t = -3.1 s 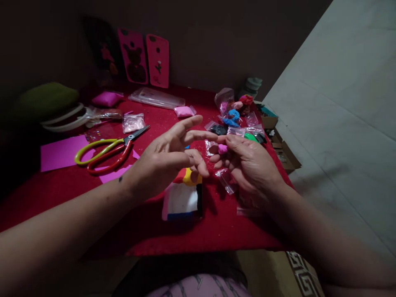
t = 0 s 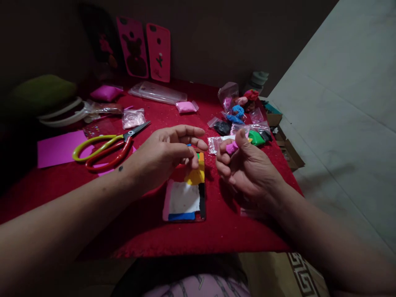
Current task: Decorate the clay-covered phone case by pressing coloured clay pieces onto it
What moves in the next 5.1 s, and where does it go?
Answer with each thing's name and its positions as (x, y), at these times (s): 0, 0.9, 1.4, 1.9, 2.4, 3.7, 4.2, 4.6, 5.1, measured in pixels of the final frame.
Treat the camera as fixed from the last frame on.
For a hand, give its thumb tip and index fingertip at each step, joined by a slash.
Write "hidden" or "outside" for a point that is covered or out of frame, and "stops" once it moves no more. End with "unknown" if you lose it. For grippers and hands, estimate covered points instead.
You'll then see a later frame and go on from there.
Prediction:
small pink clay piece: (231, 148) (233, 141) (226, 154) (229, 146) (226, 145) hidden hidden hidden (229, 184)
left hand: (195, 158)/(205, 135) (180, 145)/(203, 126) (203, 172)/(219, 160) (192, 159)/(206, 153) (194, 155)/(204, 149) (284, 190)/(282, 125) (289, 242)/(300, 160) (243, 218)/(250, 144) (94, 162)/(74, 141)
right hand: (235, 127)/(224, 149) (234, 129)/(226, 141) (215, 161)/(214, 141) (228, 143)/(220, 133) (226, 142)/(221, 139) (191, 151)/(162, 140) unknown

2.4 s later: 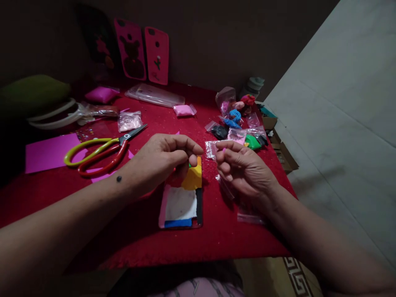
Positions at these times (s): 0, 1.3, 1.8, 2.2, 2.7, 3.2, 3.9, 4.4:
small pink clay piece: (224, 152) hidden hidden hidden (227, 191) (225, 189) (231, 186) (231, 182)
pink paper sheet: (49, 153) (49, 153) (49, 153) (49, 153) (49, 153) (54, 150) (64, 148) (71, 148)
left hand: (192, 161)/(202, 155) (281, 199)/(278, 135) (286, 251)/(296, 169) (241, 228)/(249, 153) (88, 167)/(66, 145) (70, 165)/(44, 140) (82, 168)/(63, 144) (80, 167)/(58, 142)
right hand: (224, 149)/(219, 145) (189, 159)/(161, 148) unknown

